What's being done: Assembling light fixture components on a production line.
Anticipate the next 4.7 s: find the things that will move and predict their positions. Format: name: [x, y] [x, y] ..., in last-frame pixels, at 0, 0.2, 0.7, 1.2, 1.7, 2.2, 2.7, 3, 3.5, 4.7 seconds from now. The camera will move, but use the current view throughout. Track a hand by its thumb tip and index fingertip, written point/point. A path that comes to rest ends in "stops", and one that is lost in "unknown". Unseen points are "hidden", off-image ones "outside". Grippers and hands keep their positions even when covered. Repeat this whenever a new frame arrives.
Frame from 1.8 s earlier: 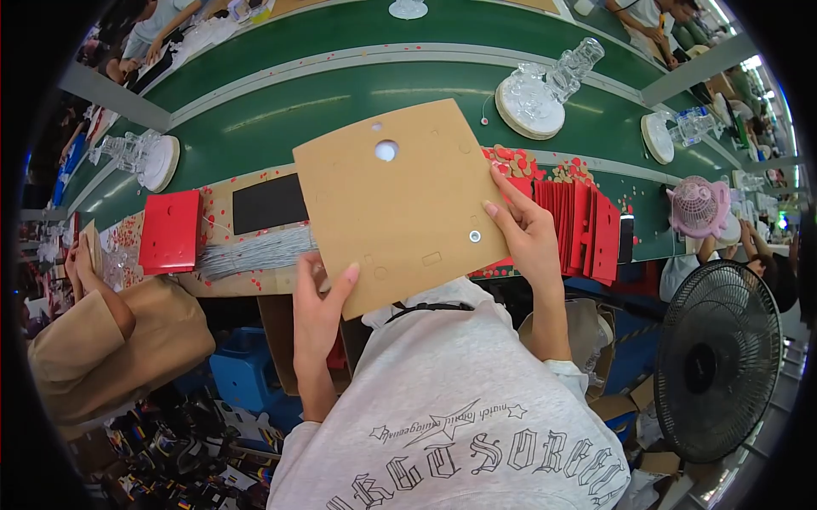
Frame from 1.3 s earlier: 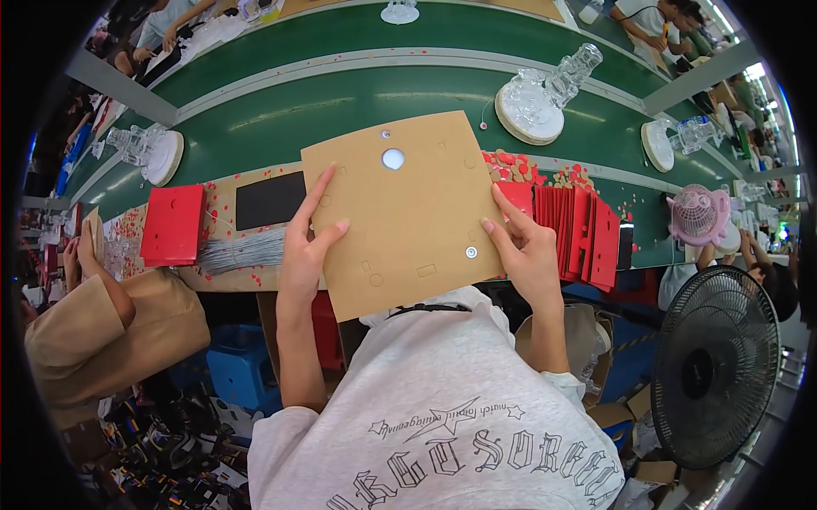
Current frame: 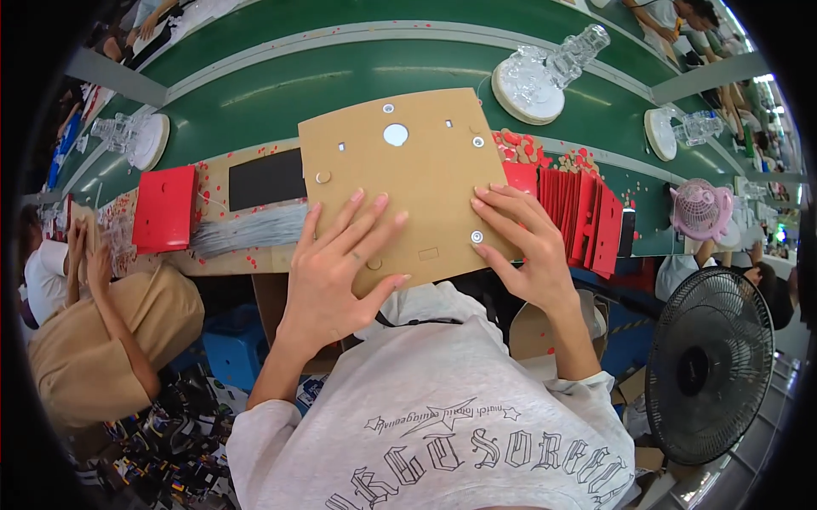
brown cardboard sheet with holes: [403, 194] [413, 198] [405, 189] [427, 186] [412, 182] [418, 180] [414, 183] [418, 182] [427, 190] [413, 187]
left hand: [396, 281]/[397, 212] [405, 274]/[412, 225] [397, 259]/[414, 231] [399, 245]/[416, 194] [395, 248]/[413, 196] [438, 240]/[443, 186] [445, 242]/[446, 192] [459, 253]/[463, 196] [450, 273]/[464, 211] [441, 293]/[463, 235]
right hand: [482, 249]/[476, 207] [461, 279]/[457, 252] [490, 213]/[490, 187] [500, 228]/[503, 215] [469, 239]/[472, 234] [347, 285]/[339, 277] [358, 275]/[353, 267] [397, 257]/[394, 248] [653, 219]/[652, 207] [517, 249]/[488, 219]

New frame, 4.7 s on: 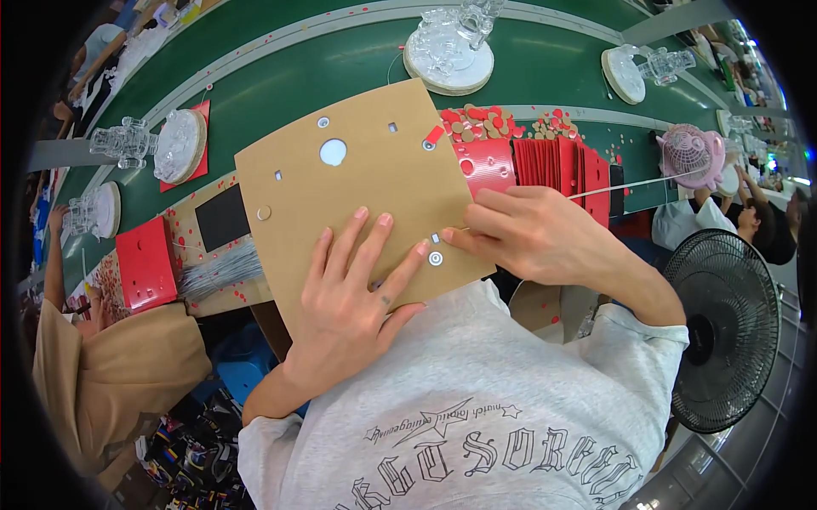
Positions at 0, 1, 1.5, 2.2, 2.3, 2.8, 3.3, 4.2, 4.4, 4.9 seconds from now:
brown cardboard sheet with holes: [363, 207] [358, 197] [356, 196] [365, 198] [366, 196] [381, 208] [381, 203] stops
thin silver wire: [594, 193] [593, 180] [577, 163] [531, 182] [526, 186] [518, 216] [509, 214] [515, 205] [509, 217] [491, 215]
left hand: [414, 309]/[424, 249] [410, 302]/[413, 241] [410, 238]/[406, 218] [333, 265]/[317, 229] [349, 285]/[330, 217] [374, 286]/[344, 208] [340, 270]/[280, 211] [343, 266]/[286, 194] [340, 269]/[283, 192] [341, 269]/[334, 243]
right hand: [486, 253]/[449, 227] [480, 244]/[455, 226] [467, 244]/[448, 224] [442, 257]/[434, 208] [436, 245]/[426, 210] [387, 258]/[383, 249] [390, 257]/[371, 248] [415, 268]/[379, 252] [406, 266]/[369, 252] [393, 277]/[370, 248]

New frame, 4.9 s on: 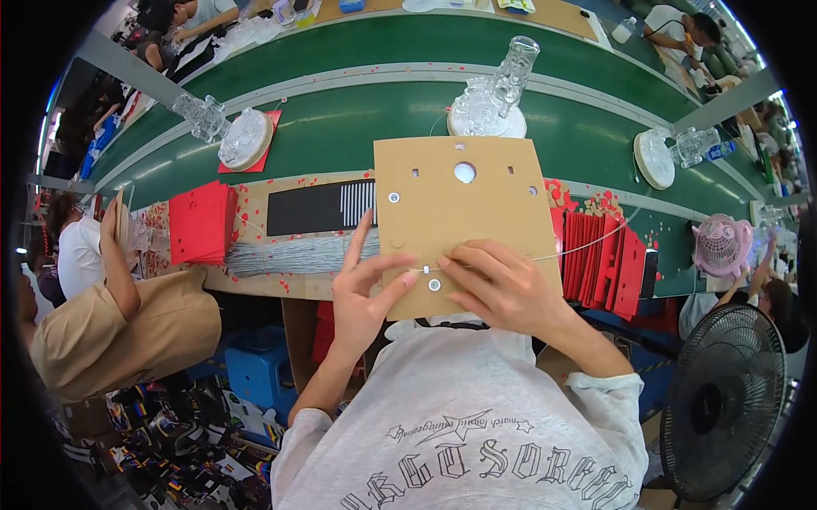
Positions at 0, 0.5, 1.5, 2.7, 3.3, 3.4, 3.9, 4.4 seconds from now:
brown cardboard sheet with holes: [465, 227] [459, 237] [455, 251] [456, 264] [463, 265] [463, 265] [456, 268] [454, 265]
thin silver wire: [549, 258] [544, 268] [558, 272] [578, 298] [580, 298] [580, 297] [547, 301] [549, 300]
left hand: [411, 278]/[411, 254] [394, 281]/[386, 285] [463, 292]/[479, 234] [471, 275]/[493, 223] [474, 276]/[502, 229] [472, 277]/[501, 229] [448, 269]/[482, 219] [444, 270]/[480, 221]
right hand: [455, 297]/[444, 264] [444, 328]/[427, 284] [572, 153]/[557, 135] [547, 235]/[516, 219] [547, 238]/[520, 222] [543, 242]/[519, 222] [521, 232]/[523, 223] [517, 234]/[503, 222]

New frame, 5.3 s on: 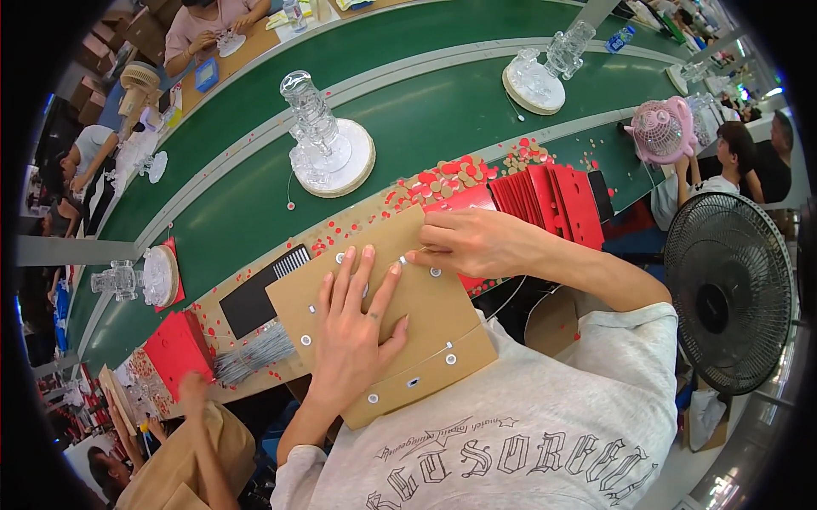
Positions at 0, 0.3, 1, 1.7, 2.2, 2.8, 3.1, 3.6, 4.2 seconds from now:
thin silver wire: [506, 303] [505, 303] [500, 298] [496, 301] [482, 306] [485, 270] [483, 264] [481, 259] [473, 264]
left hand: [398, 321]/[397, 264] [398, 322]/[398, 266] [397, 319]/[395, 265] [378, 278]/[367, 258] [324, 295]/[316, 297] [328, 311]/[279, 253] [327, 306]/[291, 254] [327, 303]/[304, 254] [330, 298]/[311, 251]
right hand: [435, 260]/[410, 251] [439, 262]/[414, 249] [439, 257]/[422, 245] [443, 265]/[421, 250] [427, 276]/[413, 268] [384, 297]/[346, 293] [391, 300]/[347, 288] [390, 296]/[350, 284] [381, 289]/[350, 278]

